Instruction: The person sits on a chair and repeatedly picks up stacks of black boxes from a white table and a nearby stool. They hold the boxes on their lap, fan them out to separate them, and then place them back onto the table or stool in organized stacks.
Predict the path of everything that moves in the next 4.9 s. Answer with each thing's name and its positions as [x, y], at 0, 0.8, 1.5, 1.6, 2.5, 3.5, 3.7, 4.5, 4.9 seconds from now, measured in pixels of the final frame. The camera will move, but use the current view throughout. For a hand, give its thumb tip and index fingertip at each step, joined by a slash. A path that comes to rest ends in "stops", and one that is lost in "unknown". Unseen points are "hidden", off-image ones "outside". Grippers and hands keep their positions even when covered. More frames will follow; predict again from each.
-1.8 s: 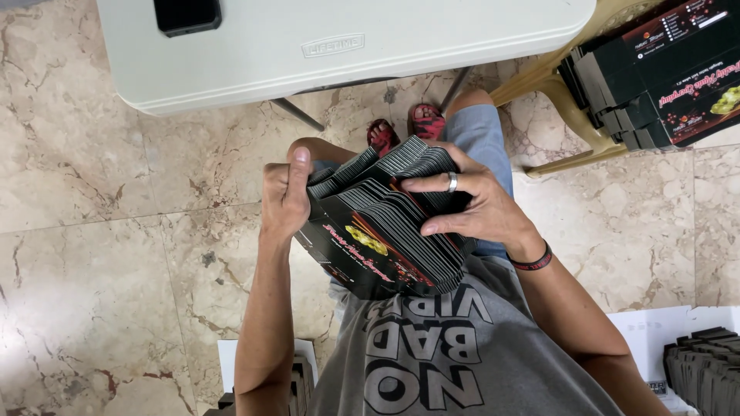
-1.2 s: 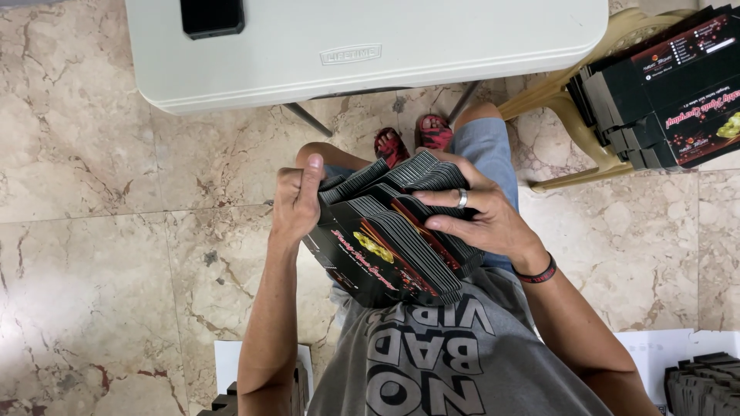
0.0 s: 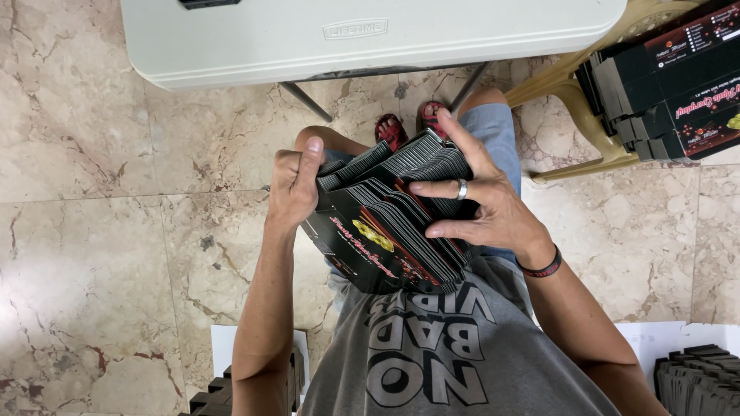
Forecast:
stack of flat black printed boxes: [384, 217] [382, 218] [382, 221] [383, 221] [381, 216] [401, 193] [413, 168] outside outside
thin bunch of flat black printed boxes: hidden hidden hidden hidden hidden outside [710, 69] stops
left hand: [318, 141]/[302, 187] [322, 142]/[302, 186] [324, 145]/[304, 186] [323, 145]/[303, 186] [329, 126]/[336, 154] [384, 171]/[382, 120] [372, 153]/[371, 91] outside outside
right hand: [427, 230]/[415, 187] [418, 241]/[407, 191] [423, 208]/[405, 199] [422, 208]/[401, 198] [433, 216]/[420, 206] outside outside outside outside

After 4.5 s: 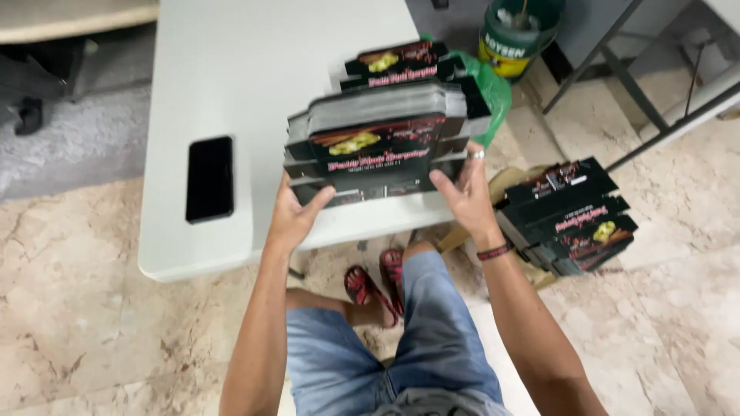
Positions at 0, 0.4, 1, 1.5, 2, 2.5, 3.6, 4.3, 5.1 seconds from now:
stack of flat black printed boxes: [379, 144] [376, 150] [377, 173] [390, 179] [408, 68] [404, 71] [408, 76] [403, 79] [400, 94]
left hand: [333, 192]/[314, 164] [322, 200]/[301, 165] [320, 202]/[292, 169] [313, 195]/[308, 165] [357, 35]/[372, 26] [367, 37]/[375, 20] [317, 45]/[306, 57] [328, 71]/[325, 68] [506, 277]/[515, 256]
right hand: [433, 174]/[454, 141] [459, 165]/[488, 123] [327, 167]/[346, 134] [452, 159]/[447, 167] [439, 118]/[431, 159] [426, 136]/[426, 161] [498, 15]/[489, 32] [465, 29]/[461, 44] [629, 239]/[641, 250]

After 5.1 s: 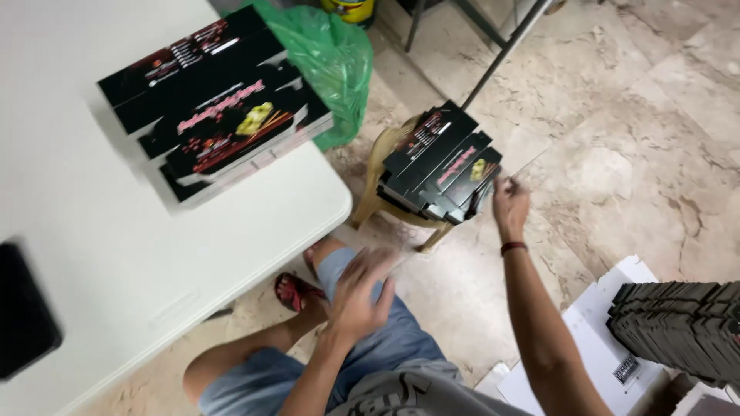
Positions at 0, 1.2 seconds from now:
left hand: [394, 273]/[395, 250] [418, 190]/[391, 173]
right hand: [494, 173]/[507, 176] [477, 186]/[491, 189]

